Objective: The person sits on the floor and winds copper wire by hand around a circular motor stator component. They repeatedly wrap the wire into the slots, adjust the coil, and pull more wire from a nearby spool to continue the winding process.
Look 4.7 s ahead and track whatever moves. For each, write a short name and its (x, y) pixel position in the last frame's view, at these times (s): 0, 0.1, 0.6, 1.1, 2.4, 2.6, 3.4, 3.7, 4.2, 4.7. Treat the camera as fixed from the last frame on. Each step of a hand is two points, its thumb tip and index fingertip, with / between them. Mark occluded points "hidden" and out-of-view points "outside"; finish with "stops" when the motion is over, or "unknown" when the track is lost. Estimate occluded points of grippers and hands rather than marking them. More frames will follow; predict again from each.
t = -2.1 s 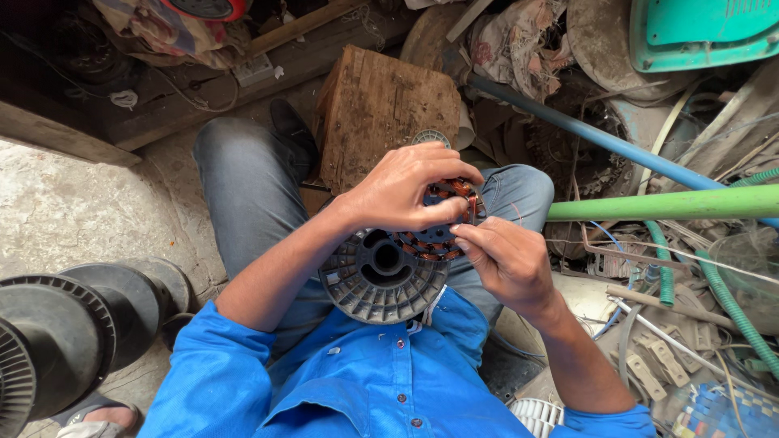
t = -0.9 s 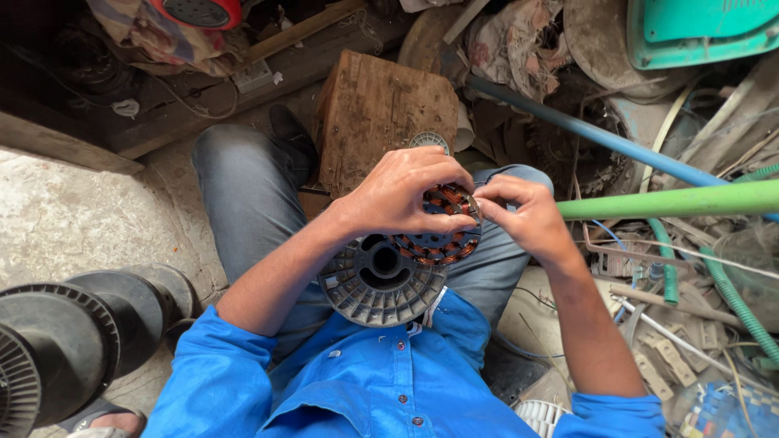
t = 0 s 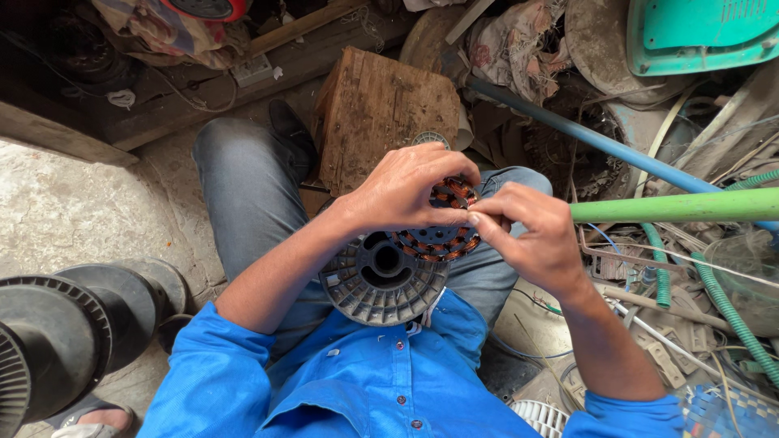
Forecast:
round motor stator with copper coils: (437, 219) (437, 219) (434, 224) (418, 233) (424, 224) (424, 224) (424, 225) (424, 225) (426, 224) (431, 222)
thin copper wire strand: (470, 208) (467, 213) (486, 233) hidden (488, 237) (459, 217) (464, 225) (467, 225) (451, 200) (450, 183)
left hand: (472, 221)/(470, 181) (467, 229)/(470, 186) (463, 232)/(456, 194) (437, 248)/(432, 205) (451, 225)/(446, 190) (452, 228)/(446, 191) (449, 227)/(442, 192) (448, 228)/(441, 195) (450, 228)/(446, 192) (456, 223)/(441, 180)
right hand: (473, 220)/(475, 209) (474, 226)/(476, 215) (486, 248)/(494, 238) (458, 116)/(458, 119) (494, 317)/(488, 288) (456, 230)/(469, 207) (469, 224)/(475, 219) (476, 224)/(479, 220) (455, 199)/(455, 199) (458, 185)/(456, 192)

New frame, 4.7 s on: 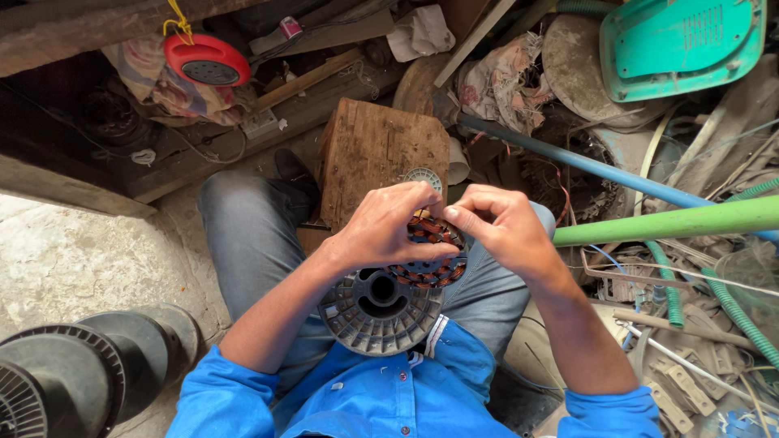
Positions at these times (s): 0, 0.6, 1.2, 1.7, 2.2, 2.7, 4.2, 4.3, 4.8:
thin copper wire strand: (442, 214) (439, 221) (444, 253) (455, 255) (469, 242) (446, 218) (450, 230) (452, 238) (451, 257)
left hand: (449, 251)/(431, 212) (453, 237)/(453, 209) (452, 241)/(449, 212) (448, 247)/(445, 216) (449, 249)/(445, 217) (450, 252)/(436, 214) (452, 232)/(442, 196) (449, 241)/(446, 198) (452, 237)/(446, 206)
right hand: (449, 215)/(449, 222) (448, 221)/(454, 217) (448, 266)/(450, 255) (461, 262)/(464, 252) (483, 237)/(489, 232) (454, 221)/(456, 225) (457, 247)/(456, 235) (459, 255)/(455, 244) (462, 275)/(461, 263)

